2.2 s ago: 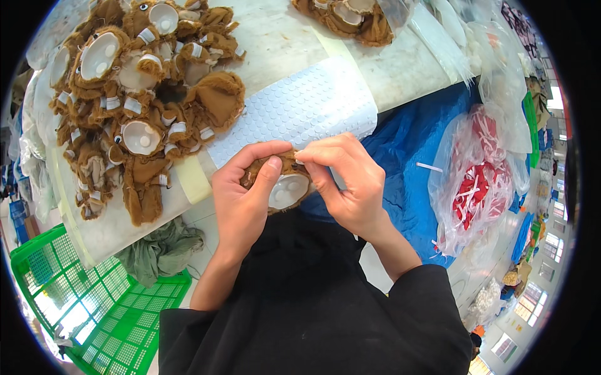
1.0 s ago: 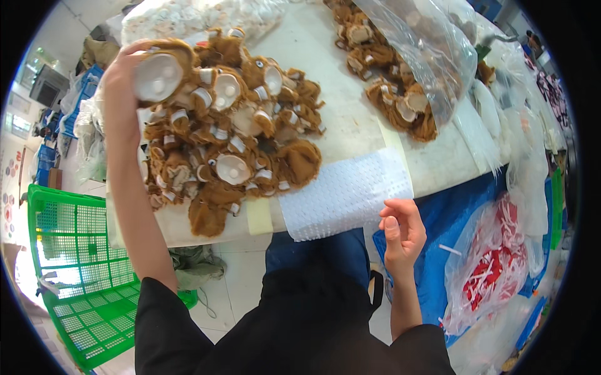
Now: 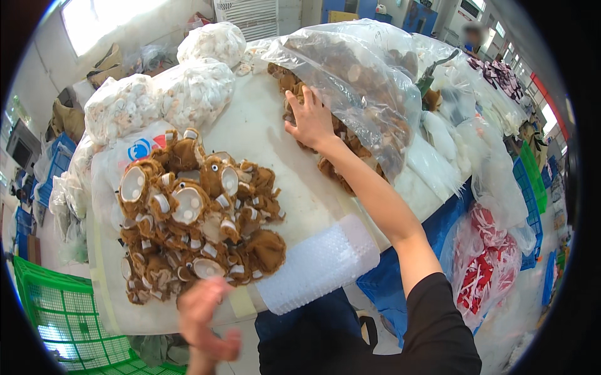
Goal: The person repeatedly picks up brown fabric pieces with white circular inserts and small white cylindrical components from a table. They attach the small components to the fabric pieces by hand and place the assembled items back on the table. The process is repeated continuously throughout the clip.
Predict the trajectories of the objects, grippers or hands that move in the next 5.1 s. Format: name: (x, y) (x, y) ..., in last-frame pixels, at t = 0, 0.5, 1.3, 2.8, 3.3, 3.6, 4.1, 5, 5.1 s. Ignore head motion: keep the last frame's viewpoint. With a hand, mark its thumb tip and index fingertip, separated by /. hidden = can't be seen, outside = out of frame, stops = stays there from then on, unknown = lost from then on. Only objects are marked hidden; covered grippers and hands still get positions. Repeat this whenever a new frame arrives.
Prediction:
brown fabric piece with white insert: (302, 117) (308, 122) (345, 176) (314, 307) (309, 301) (311, 300) (311, 300) (309, 302) (314, 301)
small white eye ring: hidden hidden hidden hidden hidden hidden (319, 284) (309, 291) (303, 290)
left hand: (241, 320)/(217, 284) (322, 296)/(320, 268) (330, 289)/(324, 259) (305, 300)/(306, 290) (300, 292)/(301, 279) (299, 290)/(301, 277) (302, 289)/(305, 276) (302, 289)/(303, 277) (297, 288)/(299, 275)
right hand: (287, 125)/(288, 94) (302, 130)/(297, 118) (367, 188)/(370, 173) (339, 268)/(344, 258) (334, 258)/(341, 255) (336, 257)/(342, 254) (321, 286)/(324, 277) (313, 295)/(314, 281) (316, 294)/(320, 271)

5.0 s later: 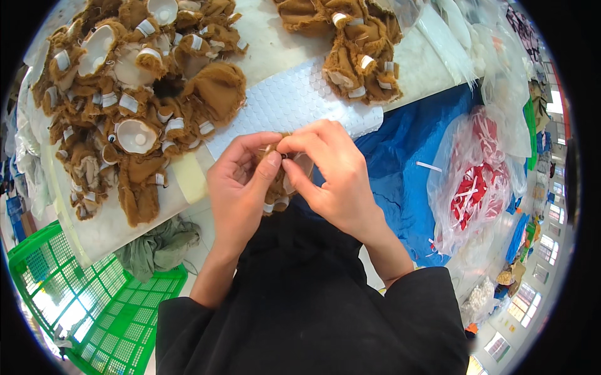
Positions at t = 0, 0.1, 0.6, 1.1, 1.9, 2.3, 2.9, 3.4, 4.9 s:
brown fabric piece with white insert: (284, 175) (291, 172) (289, 177) (284, 182) (283, 176) (285, 175) (284, 172) (288, 174) (54, 73)
small white eye ring: (284, 157) (274, 154) (265, 166) (257, 176) hidden hidden hidden hidden hidden
left hand: (273, 154)/(274, 136) (265, 151)/(267, 132) (272, 156)/(274, 137) (282, 161)/(288, 150) (274, 155)/(280, 140) (282, 159)/(282, 138) (278, 152)/(281, 135) (280, 150)/(290, 134) unknown
right hand: (290, 164)/(290, 141) (294, 161)/(300, 123) (292, 173)/(294, 136) (289, 175)/(293, 145) (315, 110)/(323, 105) (316, 108)/(323, 103) (318, 121)/(322, 110) (307, 147)/(305, 137) (358, 133)/(354, 123)

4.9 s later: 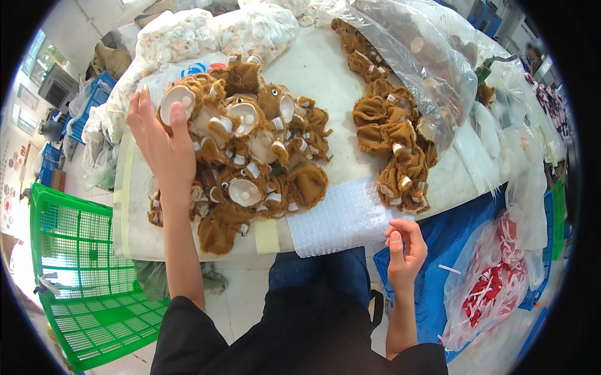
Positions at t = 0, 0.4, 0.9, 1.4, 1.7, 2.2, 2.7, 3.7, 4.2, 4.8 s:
brown fabric piece with white insert: (186, 103) (210, 96) (207, 88) (206, 94) stops
brown fabric piece with white insert: (377, 117) (377, 117) (377, 117) (378, 105) (375, 132) (352, 246) (347, 259) (336, 241) (341, 236) (343, 251)
small white eye ring: hidden hidden hidden hidden hidden hidden hidden hidden (356, 237) (343, 240)
left hand: (185, 103)/(153, 85) (247, 126)/(236, 95) (241, 130)/(217, 89) (226, 168)/(201, 120) (285, 207)/(258, 138) (348, 241)/(342, 208) (332, 243)/(337, 238) (313, 240)/(320, 226) (321, 241)/(323, 221) (332, 248)/(335, 225)
right hand: (392, 233)/(391, 226) (378, 225)/(377, 218) (401, 144)/(399, 135) (369, 108)/(371, 103) (407, 107)/(390, 106) (364, 245)/(370, 216) (353, 250)/(361, 227) (366, 223)/(372, 220) (356, 239)/(362, 232) (347, 245)/(346, 235)

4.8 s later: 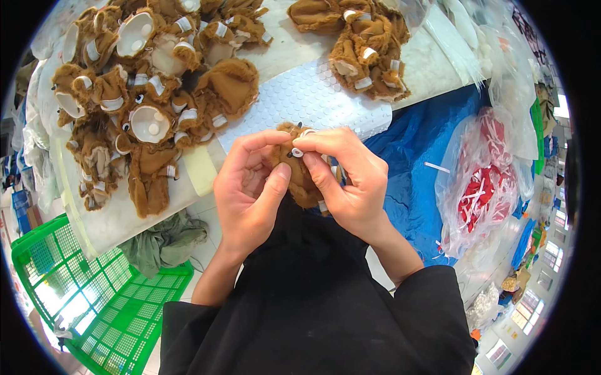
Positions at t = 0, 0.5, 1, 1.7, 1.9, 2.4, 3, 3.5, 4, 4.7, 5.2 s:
brown fabric piece with white insert: (302, 167) (296, 169) (303, 151) (279, 175) (280, 191) (275, 187) (275, 184) (280, 182) (290, 191) (285, 175) (287, 172)
small white eye ring: (298, 152) (303, 152) (324, 145) (299, 160) (291, 165) (271, 178) (268, 176) hidden hidden hidden hidden
left hand: (286, 166)/(282, 133) (290, 168)/(281, 135) (302, 162)/(299, 132) (282, 184)/(273, 152) (271, 189)/(259, 157) (263, 188)/(250, 157) (260, 179)/(246, 145) (251, 181)/(242, 155) (275, 176)/(290, 174) (277, 164)/(281, 145) (281, 158)/(281, 140)
right hand: (306, 157)/(300, 143) (305, 161)/(303, 144) (330, 149)/(327, 138) (304, 167)/(298, 156) (294, 181)/(285, 174) (272, 184)/(270, 172) (268, 189)/(262, 169) (278, 187)/(285, 145) (294, 187)/(297, 154) (327, 114)/(332, 108) (312, 147)/(316, 136)

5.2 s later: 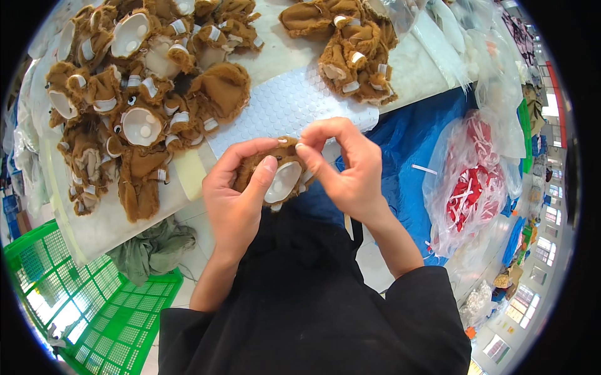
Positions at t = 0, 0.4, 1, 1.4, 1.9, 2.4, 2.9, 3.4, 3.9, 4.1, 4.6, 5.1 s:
brown fabric piece with white insert: (277, 175) (274, 175) (270, 180) (89, 92) (84, 105) (84, 105) (70, 110) (96, 125) stops
brown fabric piece with white insert: (306, 20) (306, 20) (306, 20) (306, 20) (322, 18) (254, 157) (218, 124) (253, 114) (288, 144) (285, 166) (284, 162) (292, 169)
left hand: (272, 161)/(271, 143) (275, 158)/(265, 136) (274, 160)/(261, 130) (51, 104)/(44, 98) (171, 82)/(166, 49) (168, 80)/(164, 49) (124, 102)/(94, 69) (194, 145)/(182, 117) (236, 158)/(209, 116) (289, 165)/(276, 126) (268, 148)/(265, 122) (266, 155)/(277, 138)
right hand: (303, 150)/(306, 139) (296, 161)/(288, 151) (288, 168)/(286, 148) (356, 112)/(358, 93) (321, 36)/(318, 27) (272, 134)/(264, 122) (225, 89)/(227, 83) (279, 78)/(276, 87) (305, 106)/(299, 111) (299, 133)/(297, 135) (324, 115)/(332, 109) (317, 107)/(325, 104)

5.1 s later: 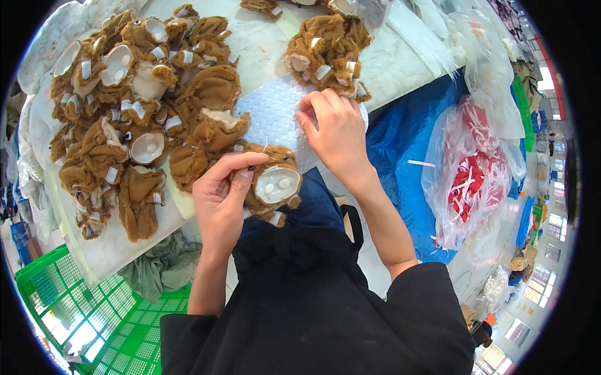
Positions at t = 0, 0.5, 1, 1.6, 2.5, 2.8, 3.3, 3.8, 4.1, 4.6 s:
brown fabric piece with white insert: (272, 182) (288, 175) (315, 196) (325, 208) (293, 166) (299, 157) (281, 172) (279, 184) (273, 181) (266, 180)
small white eye ring: hidden hidden hidden (325, 175) (284, 159) (279, 157) hidden hidden hidden hidden
left hand: (249, 170)/(258, 153) (270, 169)/(269, 153) (284, 161)/(288, 141) (307, 172)/(308, 149) (280, 157)/(281, 142) (271, 156)/(270, 135) (268, 165)/(272, 149) (261, 167)/(270, 164) (258, 174)/(271, 165) (262, 173)/(260, 159)
right hand: (298, 117)/(305, 113) (292, 115)/(298, 112) (308, 168)/(309, 156) (329, 183)/(334, 172) (291, 166)/(291, 153) (297, 163)/(305, 128) (285, 178)/(285, 145) (283, 184)/(285, 153) (305, 131)/(309, 120) (303, 136)/(307, 129)

